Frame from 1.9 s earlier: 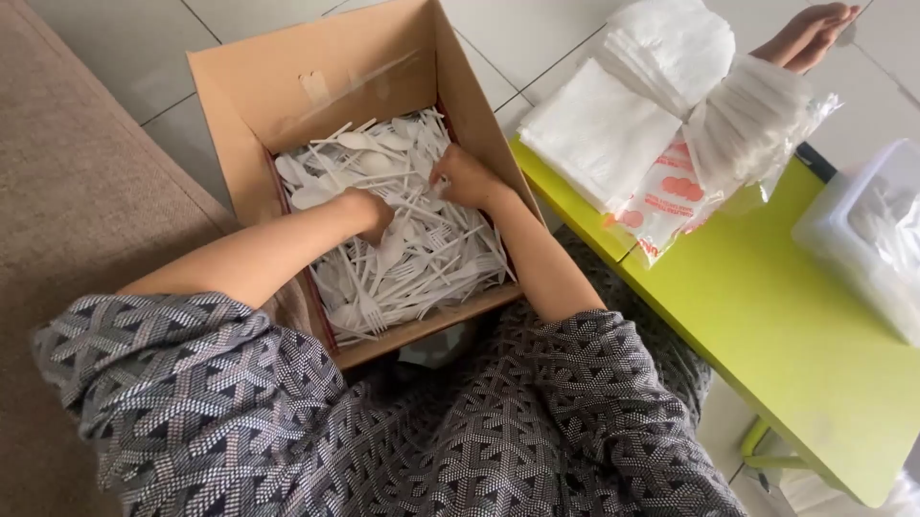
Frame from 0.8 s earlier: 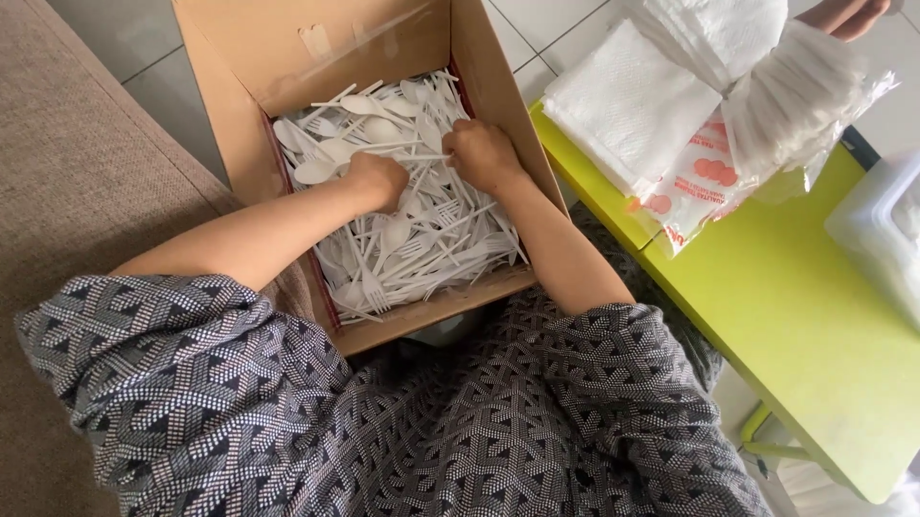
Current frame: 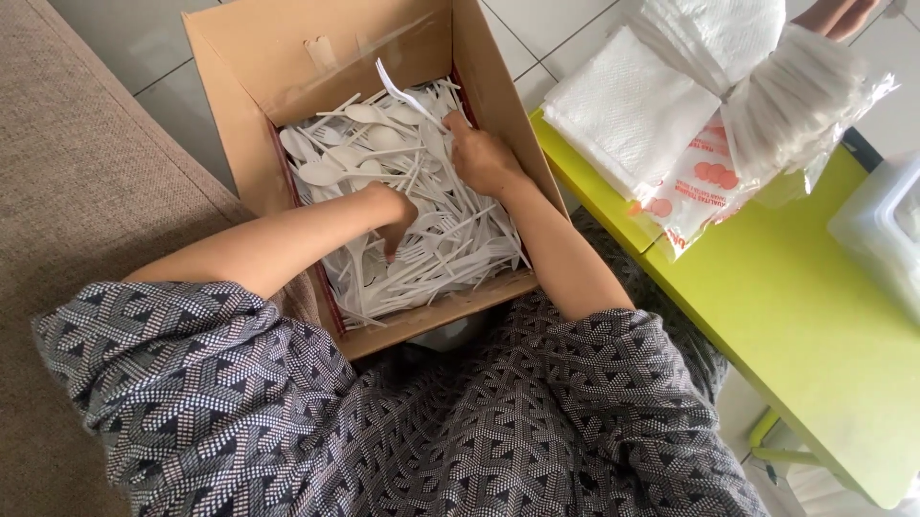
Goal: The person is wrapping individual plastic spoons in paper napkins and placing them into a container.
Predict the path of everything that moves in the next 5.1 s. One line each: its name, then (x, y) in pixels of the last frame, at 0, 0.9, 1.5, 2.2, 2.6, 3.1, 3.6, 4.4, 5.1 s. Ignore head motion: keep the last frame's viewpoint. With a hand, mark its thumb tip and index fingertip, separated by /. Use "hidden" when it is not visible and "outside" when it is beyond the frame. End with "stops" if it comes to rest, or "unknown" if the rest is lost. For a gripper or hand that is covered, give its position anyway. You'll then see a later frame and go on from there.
white plastic fork and spoon pair: (414, 103) (423, 117) (427, 126) (412, 117) (426, 122) (443, 81) (871, 39) (829, 202) (868, 364)
white paper napkin: (631, 111) (631, 111) (631, 111) (631, 111) (631, 111) (631, 111) (631, 111) (838, 74) (785, 326)
left hand: (399, 239)/(402, 218) (394, 209)/(420, 197) (408, 165)/(402, 155) (388, 108)/(401, 89) (431, 120)/(427, 116) (440, 69)/(460, 70) (687, 164)/(712, 81) (772, 72)/(781, 71) (737, 407)/(769, 351)
right hand: (460, 146)/(451, 127) (449, 141)/(451, 126) (442, 145)/(439, 161) (433, 157)/(427, 166) (434, 156)/(456, 163) (445, 112)/(435, 106) (856, 55)/(831, 63) (802, 230)/(788, 213) (855, 392)/(838, 361)

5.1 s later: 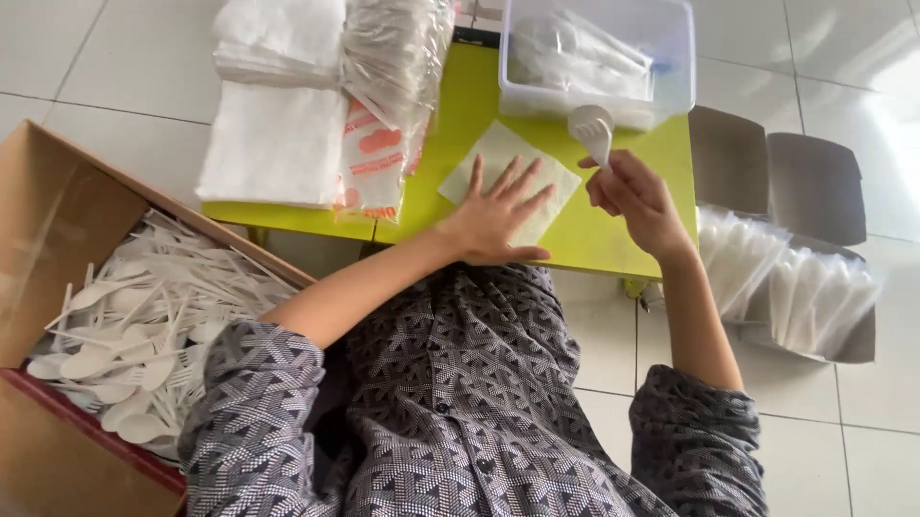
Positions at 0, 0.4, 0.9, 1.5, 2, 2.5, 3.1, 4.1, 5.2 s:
white plastic fork and spoon pair: (598, 146) (514, 168) (422, 229) (484, 197) (602, 124) (613, 147) (634, 135) (612, 127) (605, 139)
white paper napkin: (276, 144) (276, 144) (276, 144) (271, 94) (505, 175) (520, 216) (547, 199) (520, 181) (520, 190)
left hand: (551, 257)/(553, 189) (464, 213)/(476, 163) (369, 175)/(350, 124) (266, 93)/(299, 55) (535, 255)/(566, 208) (512, 230)/(525, 166) (482, 168)/(477, 135) (465, 176)/(465, 146) (460, 175)/(460, 162)
right hand: (607, 174)/(584, 161) (538, 197)/(530, 173) (453, 231)/(437, 213) (501, 221)/(490, 208) (583, 158)/(582, 166) (566, 187)/(590, 175) (607, 176)/(622, 164) (577, 167)/(597, 167) (581, 173)/(594, 182)

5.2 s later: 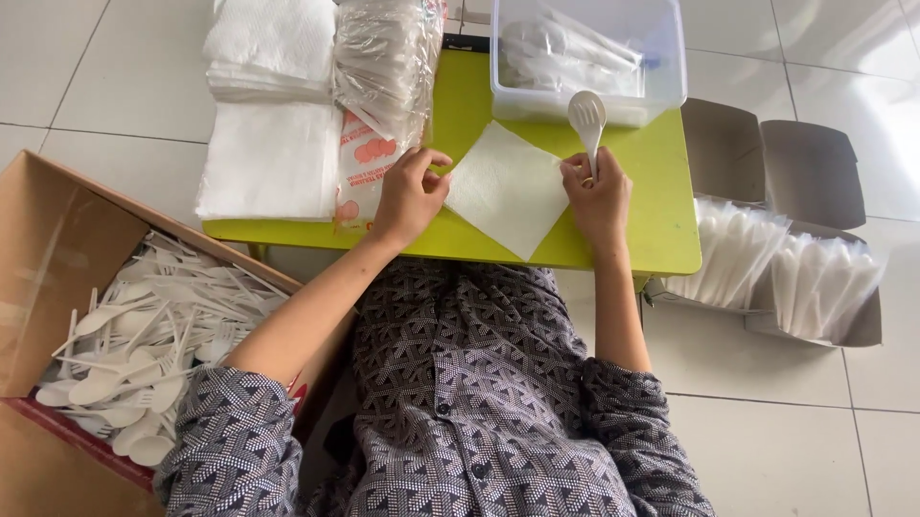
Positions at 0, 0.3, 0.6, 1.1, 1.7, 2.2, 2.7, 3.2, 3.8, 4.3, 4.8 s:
white plastic fork and spoon pair: (591, 136) (579, 139) (571, 140) (568, 142) (551, 151) (581, 141) (585, 148) (543, 171) (546, 157) (549, 158) (565, 110)
white paper napkin: (509, 190) (506, 190) (506, 188) (510, 181) (500, 182) (494, 182) (472, 190) (470, 197) (486, 168) (492, 171) (500, 169)
left hand: (449, 176)/(448, 164) (448, 179)/(451, 170) (447, 183)/(450, 177) (486, 225)/(493, 198) (502, 253)/(515, 217) (503, 254)/(498, 219) (498, 255)/(501, 218) (497, 259)/(486, 224) (506, 262)/(507, 218) (502, 253)/(499, 215) (499, 251)/(507, 203)
right hand: (569, 171)/(581, 179) (568, 168)/(577, 177) (563, 170)/(573, 182) (571, 181)/(578, 184) (566, 187)/(559, 175) (587, 186)/(581, 178) (588, 180)/(584, 185) (565, 196)/(559, 204) (568, 190)/(560, 190) (570, 186)/(563, 188) (559, 136)/(585, 132)

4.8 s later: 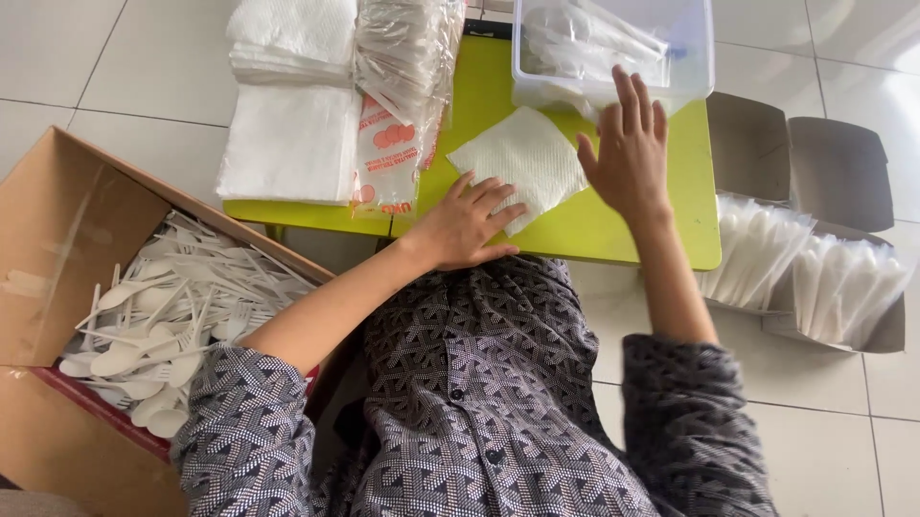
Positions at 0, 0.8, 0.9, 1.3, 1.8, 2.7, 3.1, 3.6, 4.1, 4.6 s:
white plastic fork and spoon pair: (586, 109) (560, 123) (562, 126) (525, 154) (517, 192) (515, 208) (510, 213) (509, 209) (502, 204) (493, 207)
left hand: (515, 249)/(525, 201) (519, 252)/(514, 199) (519, 251)/(514, 197) (525, 236)/(518, 202) (500, 188)/(506, 182) (493, 211)/(501, 211) (489, 214)/(498, 211) (488, 210)/(495, 206) (476, 211)/(489, 204) (472, 211)/(478, 211)
right hand: (580, 135)/(607, 131) (571, 157)/(565, 125) (569, 162)/(570, 134) (548, 163)/(535, 145) (524, 192)/(533, 189) (526, 207)/(527, 211) (540, 214)/(535, 212) (548, 214)/(539, 211) (569, 206)/(551, 201) (589, 196)/(576, 165)

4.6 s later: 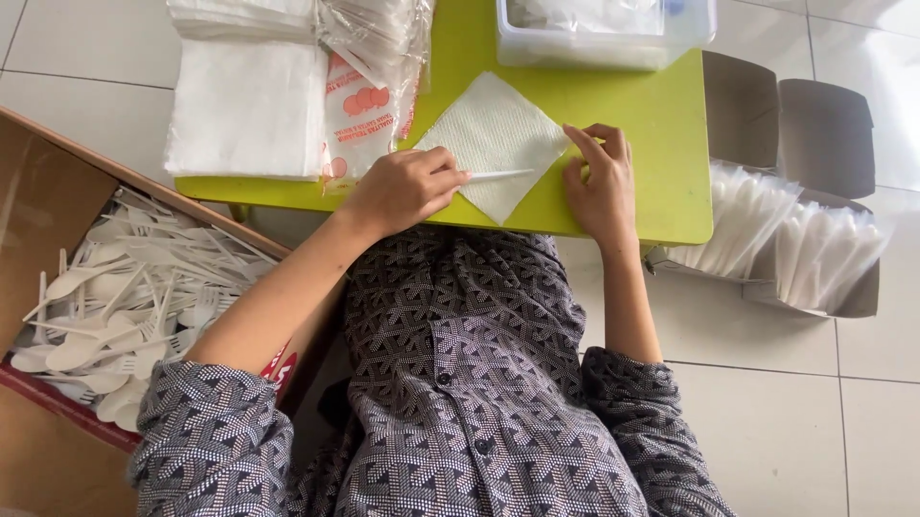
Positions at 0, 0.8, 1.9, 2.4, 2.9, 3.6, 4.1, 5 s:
left hand: (455, 181)/(461, 181) (456, 176)/(464, 174) (462, 177)/(468, 177) (457, 181)/(465, 183) (449, 188)/(472, 178) (447, 190)/(473, 174) (448, 192)/(475, 176) (454, 172)/(468, 157)
right hand: (578, 164)/(565, 131) (560, 171)/(546, 146) (549, 174)/(542, 163) (521, 201)/(536, 146) (525, 183)/(522, 115) (513, 169)/(506, 131) (499, 189)/(503, 172) (526, 182)/(522, 174)

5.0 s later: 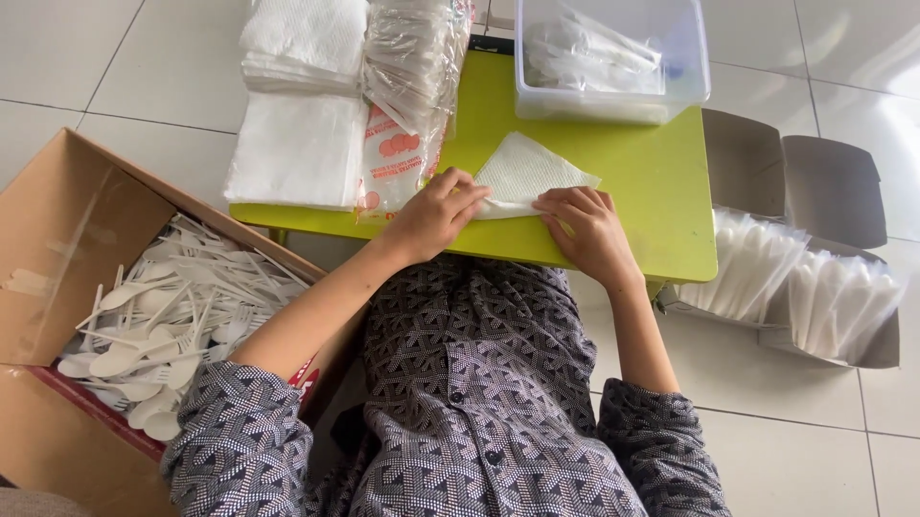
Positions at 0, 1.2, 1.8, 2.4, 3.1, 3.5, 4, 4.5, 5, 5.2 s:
white paper napkin: (520, 184) (511, 188) (511, 189) (509, 188) (509, 190) (508, 192) (507, 194) (500, 182) (501, 184) (503, 192)
left hand: (476, 206)/(489, 193) (456, 215)/(475, 188) (464, 199)/(461, 184) (461, 208)/(464, 180) (453, 187)/(455, 181) (456, 208)/(457, 194) (460, 190)/(457, 188) (446, 197)/(459, 179) (448, 182)/(459, 171) (451, 181)/(462, 177)
right hand: (543, 217)/(539, 209) (561, 213)/(544, 200) (560, 209)/(550, 197) (555, 213)/(549, 191) (560, 211)/(555, 194) (564, 215)/(554, 192) (567, 212)/(557, 190) (566, 211)/(554, 186) (552, 199)/(549, 184) (551, 203)/(550, 193)

